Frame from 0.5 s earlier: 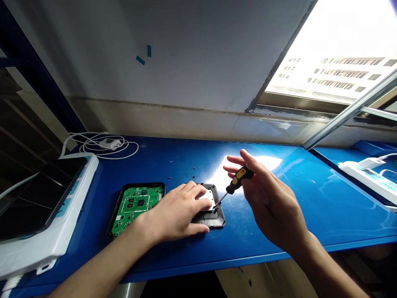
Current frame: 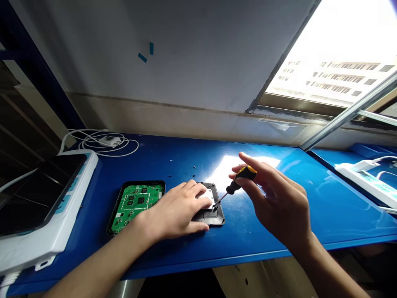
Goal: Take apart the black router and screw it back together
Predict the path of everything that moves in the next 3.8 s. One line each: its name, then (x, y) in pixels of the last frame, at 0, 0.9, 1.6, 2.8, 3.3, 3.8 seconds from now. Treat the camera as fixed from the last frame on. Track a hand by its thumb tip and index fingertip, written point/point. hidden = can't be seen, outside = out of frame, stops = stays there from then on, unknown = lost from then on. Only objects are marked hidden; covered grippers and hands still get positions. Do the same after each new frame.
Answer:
left hand: (207, 229)/(209, 209) (208, 228)/(209, 208) (207, 228)/(209, 208) (76, 167)/(37, 155) (31, 181)/(43, 180) outside/(25, 194)
right hand: (237, 181)/(240, 157) (233, 181)/(235, 168) (234, 184)/(250, 157) (238, 185)/(239, 164) (234, 186)/(237, 169) (240, 185)/(240, 167)

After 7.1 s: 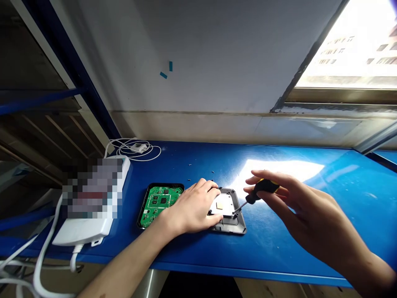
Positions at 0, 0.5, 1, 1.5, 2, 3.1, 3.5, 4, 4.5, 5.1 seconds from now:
black and yellow screwdriver: (256, 194) (257, 192) (256, 193) (253, 193) (252, 194) (268, 158) (242, 161) (241, 162) (242, 162) (236, 172)
small black screw: (212, 180) (212, 180) (212, 180) (212, 180) (212, 180) (212, 180) (212, 180) (213, 181) (214, 180) (210, 200)
left hand: (222, 218)/(221, 198) (221, 218)/(219, 200) (221, 214)/(220, 200) (221, 216)/(220, 199) (222, 217)/(220, 201) (220, 200)/(219, 183) (205, 194)/(207, 186) (205, 206)/(207, 194) (205, 210)/(207, 195) (198, 197)/(205, 201)
right hand: (262, 195)/(251, 175) (260, 190)/(256, 175) (261, 191)/(259, 165) (257, 195)/(255, 175) (254, 195)/(255, 176) (276, 151)/(287, 134) (250, 151)/(252, 144) (246, 152)/(248, 146) (249, 150)/(251, 146) (243, 157)/(241, 154)

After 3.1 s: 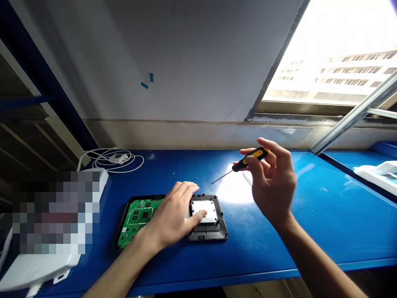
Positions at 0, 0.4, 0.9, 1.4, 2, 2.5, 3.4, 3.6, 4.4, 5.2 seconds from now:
black and yellow screwdriver: (241, 165) (221, 168) (221, 168) (221, 169) (216, 178) (213, 181) (215, 179) (215, 179) (204, 189) (199, 191)
small black screw: (197, 186) (197, 186) (199, 188) (200, 187) (196, 207) (193, 212) (194, 211) (194, 212) hidden hidden
left hand: (202, 208)/(201, 190) (189, 203)/(191, 194) (189, 215)/(191, 203) (189, 219)/(191, 203) (182, 207)/(189, 210) (180, 208)/(189, 216) (181, 211)/(193, 216) stops
right hand: (246, 159)/(253, 144) (227, 159)/(229, 151) (224, 159)/(226, 153) (227, 157)/(229, 153) (221, 164)/(220, 161) (217, 166)/(216, 163) (218, 166)/(217, 163) (218, 166)/(217, 163) (208, 188)/(196, 175) (198, 192)/(191, 180)

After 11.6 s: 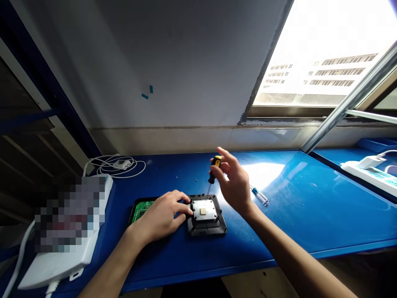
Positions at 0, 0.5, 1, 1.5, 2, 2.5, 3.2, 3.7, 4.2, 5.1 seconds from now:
black and yellow screwdriver: (213, 175) (232, 182) (232, 179) (234, 180) (231, 184) stops
green circuit board: (142, 211) (142, 211) (142, 211) (180, 218) (190, 214) (194, 214) (194, 213) (193, 213) (191, 197) (210, 236)
black router case shell: (148, 222) (148, 222) (148, 222) (184, 219) (191, 216) (193, 219) (192, 220) (191, 223) (192, 222) (213, 266)
left hand: (184, 212)/(194, 215) (203, 218)/(214, 218) (142, 233)/(151, 189) (178, 241)/(172, 193) (194, 245)/(181, 188) (190, 239)/(182, 190) (190, 243)/(184, 191) (187, 241)/(183, 192) (188, 246)/(173, 184) (191, 272)/(191, 207)
right hand: (213, 165)/(216, 149) (222, 173)/(220, 169) (225, 176)/(225, 174) (221, 172)/(223, 166) (209, 211)/(204, 187) (214, 242)/(200, 202) (217, 239)/(206, 211) (216, 223)/(198, 201) (214, 206)/(200, 180) (258, 263)/(233, 211)

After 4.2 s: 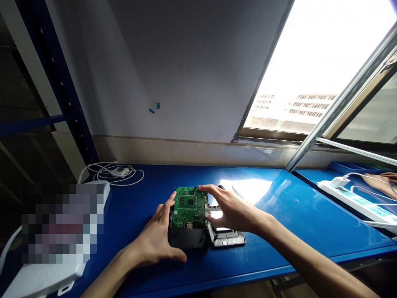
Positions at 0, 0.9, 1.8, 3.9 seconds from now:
green circuit board: (189, 208) (212, 242) (214, 251) (190, 228)
left hand: (184, 258)/(172, 194) (193, 276)/(201, 207) (197, 278)/(204, 211) (184, 238)/(177, 190)
right hand: (211, 216)/(198, 190) (253, 262)/(232, 213) outside/(228, 214) (210, 253)/(218, 187)

